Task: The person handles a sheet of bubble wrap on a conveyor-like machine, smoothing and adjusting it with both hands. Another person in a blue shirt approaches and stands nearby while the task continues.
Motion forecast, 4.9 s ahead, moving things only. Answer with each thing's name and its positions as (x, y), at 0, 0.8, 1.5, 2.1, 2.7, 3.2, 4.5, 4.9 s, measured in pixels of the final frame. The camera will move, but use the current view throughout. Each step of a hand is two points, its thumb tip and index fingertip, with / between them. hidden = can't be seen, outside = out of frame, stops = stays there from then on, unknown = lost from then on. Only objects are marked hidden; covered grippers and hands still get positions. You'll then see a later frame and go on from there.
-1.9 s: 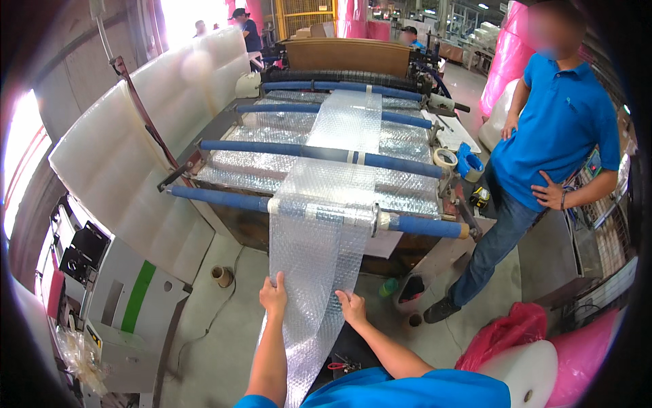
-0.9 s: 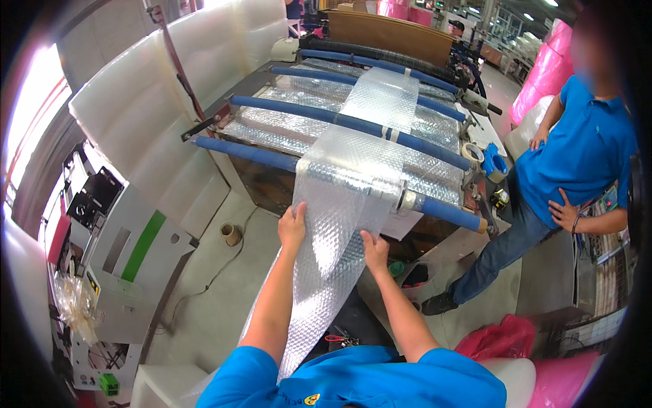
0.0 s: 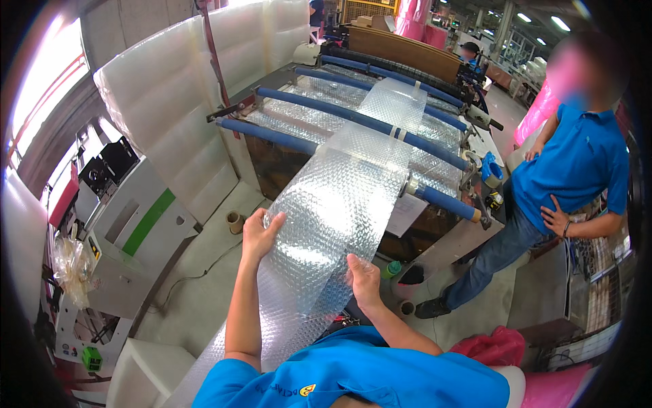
long clear bubble wrap sheet: (331, 219) (343, 204) (339, 201) (343, 196) (339, 209) (341, 204) (345, 178) (349, 185)
left hand: (283, 219)/(272, 224) (306, 232)/(293, 236) (304, 232)/(293, 233) (311, 190)/(304, 195) (309, 226)/(294, 218) (288, 219)/(282, 218) (300, 223)/(295, 226) (311, 196)/(304, 200)
right hand: (350, 260)/(349, 276) (352, 255)/(353, 262) (351, 254)/(352, 260) (365, 218)/(366, 230) (344, 255)/(345, 262) (342, 257)/(339, 267) (344, 256)/(347, 258) (360, 228)/(359, 231)

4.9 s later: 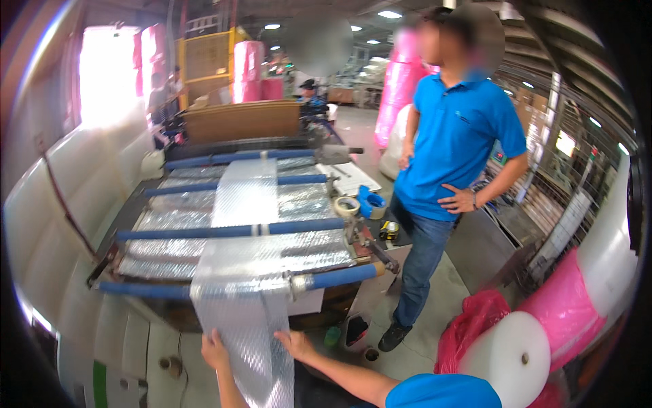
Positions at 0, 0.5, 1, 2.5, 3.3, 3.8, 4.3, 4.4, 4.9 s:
long clear bubble wrap sheet: (242, 301) (247, 332) (243, 328) (244, 322) (248, 318) (243, 341) (252, 326) (253, 324) (254, 316)
left hand: (214, 331)/(212, 335) (233, 361)/(215, 362) (229, 364)/(217, 365) (235, 362)/(222, 365) (222, 319)/(206, 320) (213, 386)/(205, 391) (230, 368)/(227, 374) (230, 369)/(225, 374) (233, 366)/(226, 368)
right hand: (277, 335)/(278, 335) (283, 354)/(287, 350) unknown

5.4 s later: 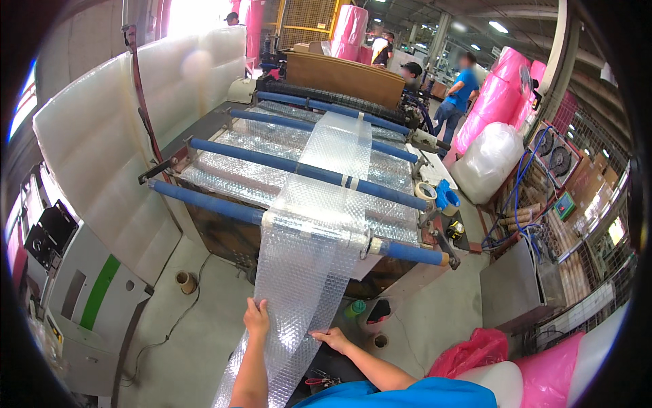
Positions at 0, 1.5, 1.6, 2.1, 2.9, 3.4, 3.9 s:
long clear bubble wrap sheet: (304, 263) (296, 279) (295, 280) (299, 265) (307, 250) (306, 256) (300, 260)
left hand: (265, 301)/(256, 302) (258, 305)/(243, 304) (258, 306)/(243, 305) (250, 308)/(242, 316) (259, 303)/(252, 307) (264, 276)/(256, 278) (269, 312)/(243, 304)
right hand: (314, 336)/(311, 334) (314, 328)/(314, 326) (314, 328)/(313, 326) (316, 325)/(311, 330) (319, 322)/(317, 324) (326, 298)/(322, 302) (319, 297)/(320, 297)

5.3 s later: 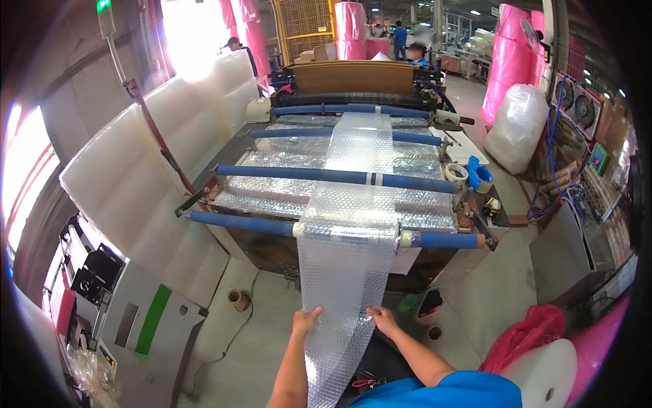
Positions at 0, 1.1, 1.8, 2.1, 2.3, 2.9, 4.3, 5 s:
long clear bubble wrap sheet: (344, 260) (342, 263) (333, 299) (333, 301) (337, 280) (342, 250) (341, 264) (331, 304)
left hand: (321, 309)/(312, 310) (315, 291)/(307, 299) (300, 313)/(278, 308) (294, 318)/(270, 309) (313, 321)/(285, 314) (321, 310)/(299, 313) (316, 268)/(293, 269) (288, 292)/(278, 295)
right hand: (368, 310)/(367, 312) (372, 295)/(374, 300) (355, 324)/(354, 330) (359, 328)/(360, 338) (358, 322)/(363, 333) (360, 313)/(361, 317) (374, 266)/(376, 276) (378, 312)/(378, 329)

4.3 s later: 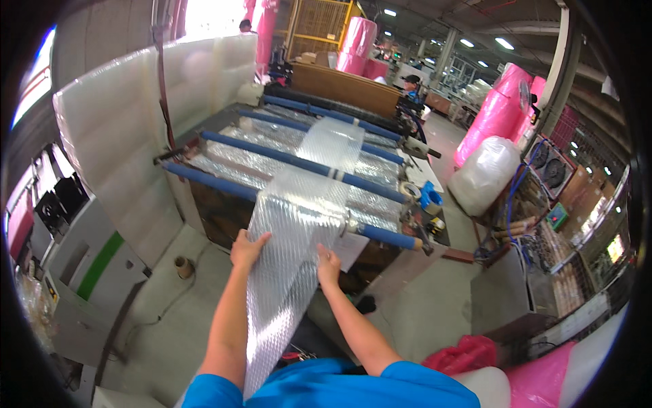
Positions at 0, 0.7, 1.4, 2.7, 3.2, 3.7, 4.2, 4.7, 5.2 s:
long clear bubble wrap sheet: (291, 240) (277, 266) (295, 243) (294, 241) (289, 255) (288, 246) (295, 242) (293, 241) (290, 238)
left hand: (268, 238)/(247, 237) (242, 246)/(232, 250) (269, 263)/(255, 262) (278, 226)/(255, 225) (271, 264)/(249, 259) (254, 266)/(241, 262) (265, 264)/(249, 263) (261, 264)/(248, 269) (255, 273)/(246, 280)
right hand: (320, 248)/(320, 259) (318, 282)/(314, 299) (310, 278)/(311, 285) (324, 240)/(323, 255) (307, 282)/(306, 293) (304, 292)/(303, 306) (305, 285)/(307, 292) (303, 288)/(303, 298) (300, 292)/(302, 302)

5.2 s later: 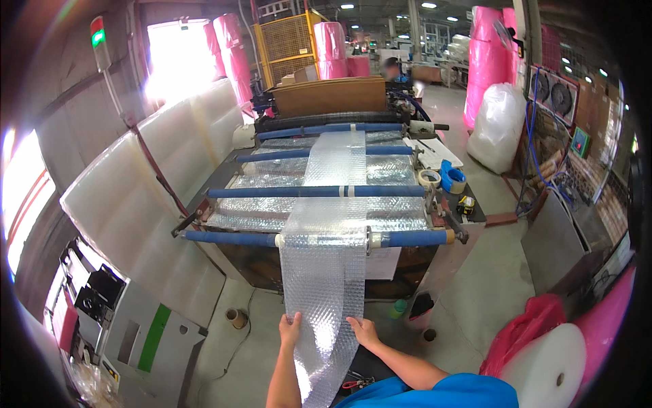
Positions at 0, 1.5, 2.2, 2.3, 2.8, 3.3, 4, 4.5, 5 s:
long clear bubble wrap sheet: (323, 267) (325, 283) (318, 310) (316, 310) (327, 299) (329, 294) (322, 306) (321, 303) (325, 279)
left hand: (299, 310)/(293, 319) (309, 329)/(289, 326) (286, 331)/(276, 331) (278, 331)/(273, 332) (294, 325)/(291, 331) (298, 282)/(292, 286) (303, 325)/(282, 325) (302, 324)/(291, 325) (305, 316)/(294, 317)
right hand: (347, 317)/(353, 325) (349, 313)/(350, 320) (347, 339)/(355, 352) (346, 341)/(356, 355) (353, 329)/(360, 340) (356, 283)/(363, 297) (349, 322)/(355, 333) (353, 320)/(359, 331) (351, 314)/(354, 314)

